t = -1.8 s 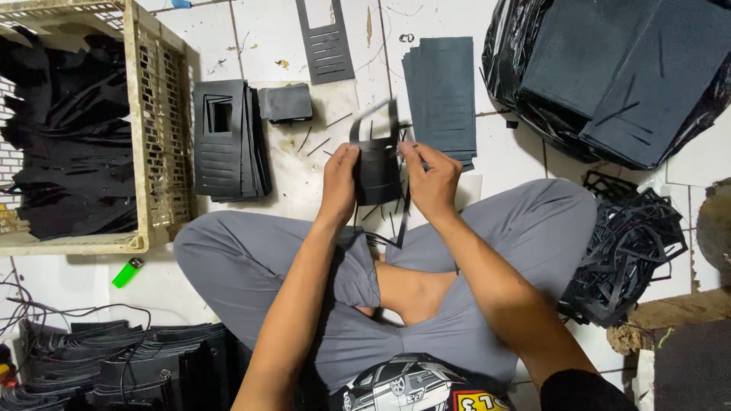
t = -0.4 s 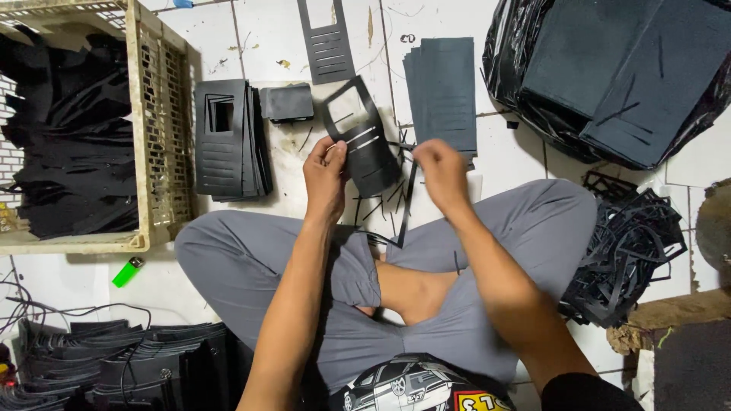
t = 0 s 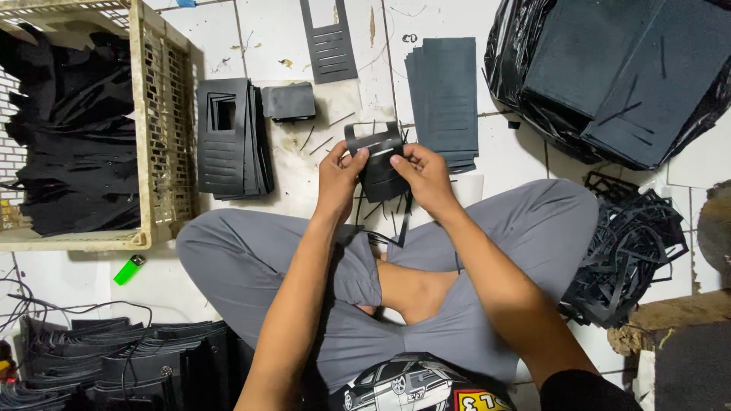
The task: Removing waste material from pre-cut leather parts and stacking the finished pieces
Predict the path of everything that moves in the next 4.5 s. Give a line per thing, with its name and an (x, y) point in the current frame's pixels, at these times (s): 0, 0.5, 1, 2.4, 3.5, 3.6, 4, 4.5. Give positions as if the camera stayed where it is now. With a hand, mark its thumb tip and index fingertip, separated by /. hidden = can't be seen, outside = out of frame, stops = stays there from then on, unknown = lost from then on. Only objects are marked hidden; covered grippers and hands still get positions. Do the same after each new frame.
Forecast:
black slotted leather panel: (376, 158) (372, 145) (380, 142) (377, 144) (368, 144) (370, 136) (388, 151) (380, 143)
left hand: (364, 151)/(362, 140) (367, 150)/(367, 140) (369, 150)/(360, 136) (372, 154)/(373, 150) (345, 138)/(355, 152) (351, 140)/(358, 155) (376, 151)/(379, 164) (364, 146)/(371, 155)
right hand: (393, 160)/(391, 158) (390, 156)/(403, 139) (434, 138)/(419, 143) (390, 160)/(385, 149) (414, 158)/(410, 155) (417, 142)/(396, 147) (399, 158)/(393, 151) (382, 161)/(406, 133)

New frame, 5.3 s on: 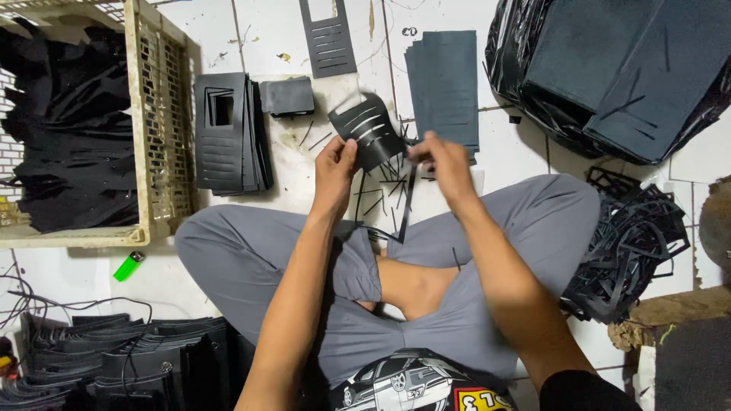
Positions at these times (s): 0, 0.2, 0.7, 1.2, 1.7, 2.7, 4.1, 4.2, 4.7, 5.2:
black slotted leather panel: (368, 131) (377, 134) (374, 136) (365, 138) (349, 129) (359, 153) (219, 139) stops
black slotted leather panel: (450, 89) (450, 89) (450, 89) (450, 89) (450, 89) (450, 89) (450, 89) (450, 89) (450, 89) (380, 168)
left hand: (354, 136)/(363, 146) (365, 142)/(370, 149) (360, 146)/(366, 150) (368, 147)/(375, 153) (344, 144)/(353, 150) (309, 192)/(313, 187) (405, 163)/(411, 149) (420, 165)/(423, 146) (425, 176)/(428, 153) (353, 142)/(363, 142)
right hand: (429, 135)/(411, 154) (395, 153)/(389, 146) (380, 157)/(393, 137) (391, 150)/(388, 149) (449, 125)/(448, 124) (390, 125)/(390, 116) (461, 145)/(473, 134) (462, 146)/(470, 136) (459, 136)/(465, 133) (357, 219)/(354, 212)

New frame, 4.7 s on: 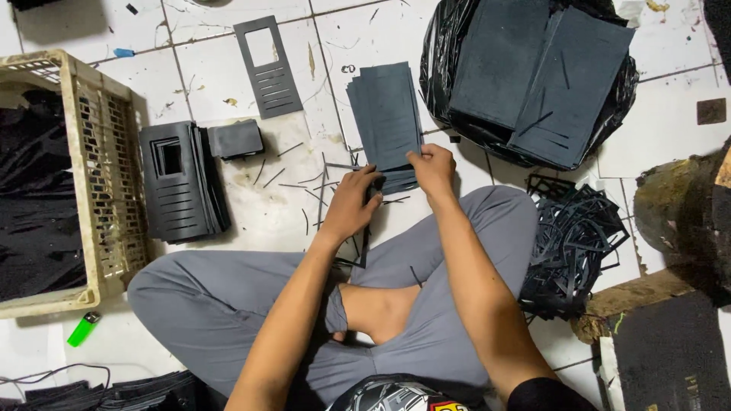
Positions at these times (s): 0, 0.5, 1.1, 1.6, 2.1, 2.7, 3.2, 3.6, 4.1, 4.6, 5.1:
black slotted leather panel: (391, 115) (330, 196) (328, 207) (320, 206) (322, 211) (304, 222) (308, 207) (326, 225) (329, 235) (338, 220) (327, 231)
small rectangular leather cutout: hidden hidden hidden hidden (345, 156) (236, 141) stops
thin black leather border trim: hidden hidden hidden hidden hidden hidden hidden hidden (313, 190) (316, 226) (311, 225)
left hand: (381, 197)/(381, 175) (308, 172)/(320, 170) (318, 189)/(328, 185) (304, 188)/(316, 182) (313, 191)/(326, 189) (312, 188)/(326, 196) (319, 189)/(335, 186) (325, 187)/(325, 181) (297, 180)/(300, 186) (323, 181)/(327, 183) (313, 184)/(320, 191)
right hand: (410, 155)/(416, 152) (317, 246)/(313, 239) (346, 183)/(344, 164) (400, 148)/(386, 172) (358, 166)/(358, 137) (284, 143)/(283, 118) (363, 190)/(372, 157) (344, 193)/(342, 190) (328, 215)/(329, 217) (337, 185)/(333, 176) (323, 202)/(314, 198)

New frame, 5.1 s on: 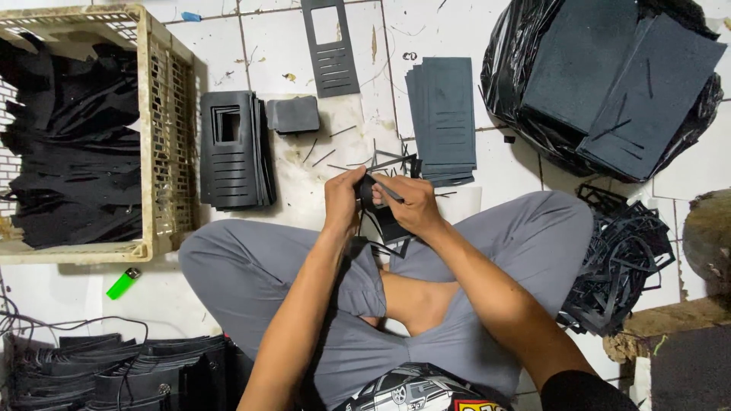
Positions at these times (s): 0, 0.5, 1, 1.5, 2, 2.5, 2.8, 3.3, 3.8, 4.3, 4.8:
black slotted leather panel: (388, 211) (397, 205) (393, 216) (402, 190) (359, 158) (322, 151) (343, 147) (347, 153) (384, 162) (382, 162) (379, 158)
thin black leather border trim: (362, 205) (367, 202) (363, 201) (384, 183) stops
left hand: (364, 166)/(370, 173) (365, 161)/(374, 168) (368, 172)/(371, 177) (389, 172)/(392, 174) (377, 162)/(365, 154) (326, 148)/(325, 150) (347, 153)/(348, 157) (322, 149)/(341, 148) (361, 162)/(371, 171) (367, 166)/(375, 173) (357, 159)/(364, 160)
right hand: (378, 184)/(369, 178) (392, 169)/(390, 169) (378, 184)/(372, 183) (416, 146)/(415, 143) (388, 186)/(396, 202) (385, 194)/(373, 182) (365, 205)/(363, 215) (378, 204)/(377, 214) (399, 167)/(399, 175) (401, 160)/(396, 158) (392, 172)/(396, 152)

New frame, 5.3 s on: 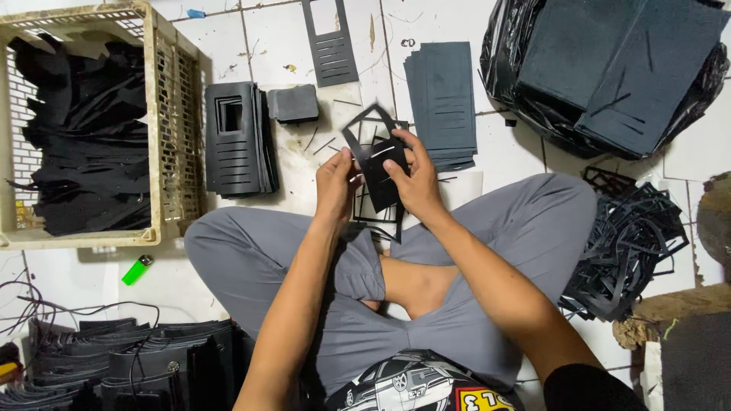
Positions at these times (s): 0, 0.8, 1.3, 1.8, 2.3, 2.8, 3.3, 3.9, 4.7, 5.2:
black slotted leather panel: (380, 159) (367, 150) (369, 149) (371, 148) (376, 151) (357, 154) (340, 152) (350, 149) (346, 152) (356, 150)
left hand: (346, 147)/(360, 155) (343, 154)/(344, 157) (348, 151)/(351, 147) (355, 154)/(358, 152) (361, 156)/(361, 157) (372, 152)/(371, 156) (356, 152)/(357, 158) (368, 150)/(364, 155) (356, 138)/(342, 144) (374, 161)/(365, 152)
right hand: (386, 163)/(394, 129) (428, 140)/(408, 143) (391, 158)/(389, 154) (379, 168)/(396, 134) (416, 145)/(395, 139) (380, 160)/(385, 137) (366, 177)/(364, 178) (357, 182)/(379, 154) (397, 157)/(395, 178) (392, 160)/(381, 163)

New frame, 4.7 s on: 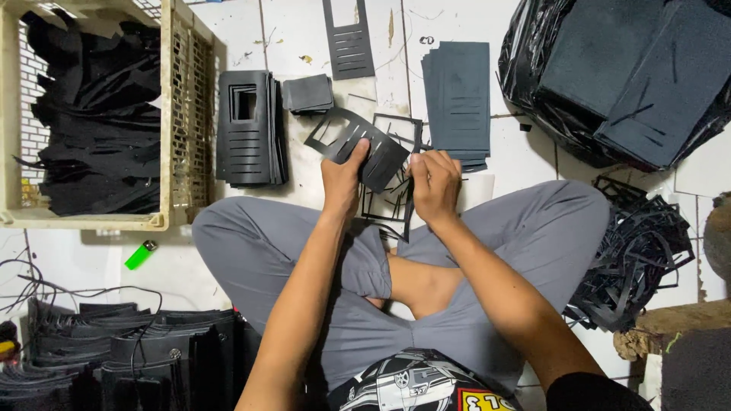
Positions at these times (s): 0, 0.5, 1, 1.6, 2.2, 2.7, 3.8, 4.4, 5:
black slotted leather panel: (360, 148) (370, 146) (370, 142) (368, 149) (353, 144) (354, 141) (376, 146) (377, 151) (368, 145)
left hand: (372, 134)/(355, 140) (387, 159)/(378, 149) (391, 157)/(383, 155) (391, 157)/(377, 142) (376, 153)/(368, 148) (388, 160)/(374, 143) (384, 148)/(378, 139) (391, 152)/(385, 148) (394, 162)/(384, 154)
right hand: (412, 155)/(409, 177) (406, 159)/(395, 161) (399, 157)/(413, 133) (391, 161)/(390, 147) (397, 161)/(393, 147) (395, 155)/(400, 150) (412, 159)/(408, 141) (393, 168)/(395, 169) (396, 168)/(399, 174)

